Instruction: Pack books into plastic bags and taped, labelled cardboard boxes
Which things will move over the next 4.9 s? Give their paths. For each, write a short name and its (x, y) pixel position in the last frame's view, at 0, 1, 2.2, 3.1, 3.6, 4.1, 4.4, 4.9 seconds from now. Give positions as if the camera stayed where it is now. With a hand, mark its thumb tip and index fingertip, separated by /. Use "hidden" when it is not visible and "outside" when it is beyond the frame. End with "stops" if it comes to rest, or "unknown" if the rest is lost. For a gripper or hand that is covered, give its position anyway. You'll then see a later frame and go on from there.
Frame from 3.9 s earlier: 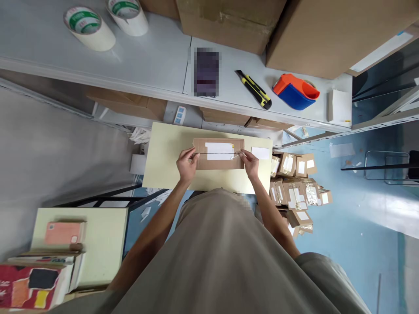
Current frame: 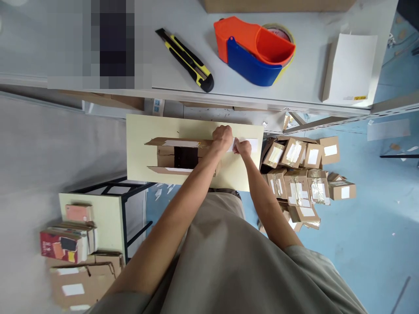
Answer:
white adhesive label: (245, 145) (236, 142) (92, 175) (66, 168) (60, 178) (80, 182) (70, 185) (91, 183)
label backing paper: hidden hidden hidden (88, 172) (69, 144) (74, 132) hidden hidden
left hand: (226, 136)/(227, 133) (225, 139)/(221, 146) (81, 188)/(96, 187) (85, 175)/(90, 176) (69, 147)/(71, 149) (76, 119)/(76, 115) (89, 162)/(109, 159) (56, 175)/(105, 168)
right hand: (236, 138)/(234, 148) (235, 138)/(233, 143) (101, 176)/(135, 171) (84, 181)/(88, 184) (76, 185)/(94, 188) (94, 185)/(112, 187) (83, 189)/(107, 190) (114, 207)/(113, 207)

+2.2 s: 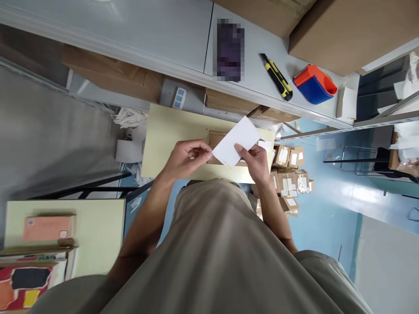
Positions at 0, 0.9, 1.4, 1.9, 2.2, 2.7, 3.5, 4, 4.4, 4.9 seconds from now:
small cardboard box: (219, 144) (219, 144) (219, 144) (219, 144) (219, 144) (219, 144) (219, 144) (219, 144) (236, 147) (233, 149)
white adhesive label: (236, 142) (184, 141) (197, 147) (216, 150) (220, 149) (222, 151) (241, 159) (248, 160) (268, 153) (235, 150)
label backing paper: hidden (178, 149) (96, 126) (126, 112) hidden hidden hidden hidden hidden hidden
left hand: (213, 155)/(209, 158) (176, 152)/(177, 154) (95, 130)/(95, 132) (141, 99)/(127, 95) (197, 138)/(196, 139) (203, 141)/(206, 145) (236, 150)/(226, 152) (241, 153)/(230, 154) (233, 157)/(231, 132) (222, 152)/(225, 143)
right hand: (236, 144)/(234, 148) (199, 153)/(199, 156) (208, 153)/(211, 159) (225, 153)/(227, 158) (228, 153)/(229, 158) (229, 174)/(225, 175) (259, 162)/(259, 161) (267, 159)/(264, 164) (295, 158)/(293, 156) (255, 150)/(253, 153)

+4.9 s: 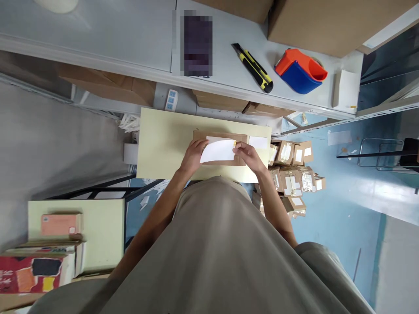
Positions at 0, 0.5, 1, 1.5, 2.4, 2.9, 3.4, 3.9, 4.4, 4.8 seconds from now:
left hand: (208, 152)/(211, 143) (207, 145)/(204, 141) (209, 148)/(209, 148) (207, 146)/(207, 147) (209, 144)/(206, 138) (219, 160)/(222, 145) (217, 165)/(220, 150) (210, 164)/(210, 150) (197, 145)/(195, 143) (199, 147)/(200, 142)
right hand: (234, 149)/(236, 153) (234, 147)/(237, 151) (235, 149)/(237, 152) (235, 148)/(237, 149) (236, 146)/(233, 144) (218, 160)/(222, 144) (217, 161)/(218, 146) (230, 161)/(233, 147) (240, 144)/(242, 155) (246, 150)/(243, 150)

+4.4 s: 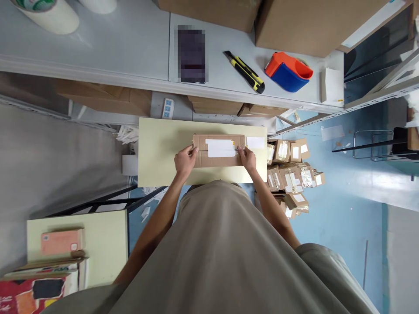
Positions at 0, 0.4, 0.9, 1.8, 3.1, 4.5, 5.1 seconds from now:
small cardboard box: (219, 151) (222, 145) (224, 149) (259, 167) (363, 162) (314, 192) (314, 192)
white adhesive label: (221, 148) (224, 149) (223, 167) (261, 165) (363, 161) hidden hidden
left hand: (197, 148)/(195, 146) (199, 150)/(199, 145) (202, 169)/(202, 159) (240, 170)/(234, 172) (348, 152)/(348, 145) (217, 212)/(210, 226) outside
right hand: (238, 144)/(241, 154) (245, 149)/(242, 149) (238, 167)/(240, 161) (285, 165)/(276, 162) (376, 173)/(368, 171) (249, 194)/(241, 186) (66, 307)/(87, 279)

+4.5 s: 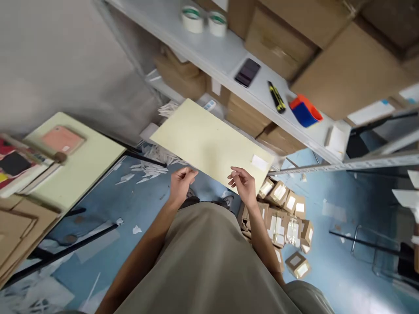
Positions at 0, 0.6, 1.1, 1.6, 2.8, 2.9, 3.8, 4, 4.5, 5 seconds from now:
red paperback book: (12, 163) (12, 163) (12, 163) (8, 171) (90, 122) (117, 119) (212, 122) (210, 121) (210, 126) (209, 128)
left hand: (199, 171)/(184, 182) (22, 188)/(11, 210) outside outside (14, 125)/(54, 129) (56, 121)/(83, 125) (193, 113)/(197, 118) (195, 112)/(198, 115) (203, 137)/(207, 129) (190, 114)/(196, 120)
right hand: (234, 172)/(230, 169) (44, 149)/(69, 151) outside (12, 165)/(19, 166) (67, 117)/(97, 122) (101, 116)/(122, 122) (218, 126)/(221, 134) (218, 125)/(224, 128) (207, 117)/(209, 125) (216, 123)/(215, 128)

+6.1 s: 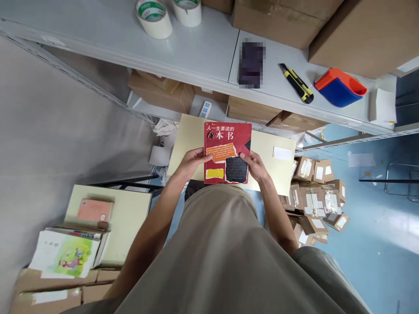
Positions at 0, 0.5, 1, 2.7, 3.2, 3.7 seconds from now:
red paperback book: (227, 153) (227, 158) (224, 145) (235, 149) (218, 148) (199, 145)
left hand: (214, 156)/(213, 151) (213, 157)/(206, 154) (212, 155)/(204, 144) (232, 175)/(244, 165) (214, 151)/(209, 137) (188, 148)/(188, 139)
right hand: (240, 154)/(236, 154) (242, 161)/(241, 154) (246, 153)/(245, 140) (216, 158)/(215, 156) (230, 156)/(235, 155) (209, 147)/(211, 147)

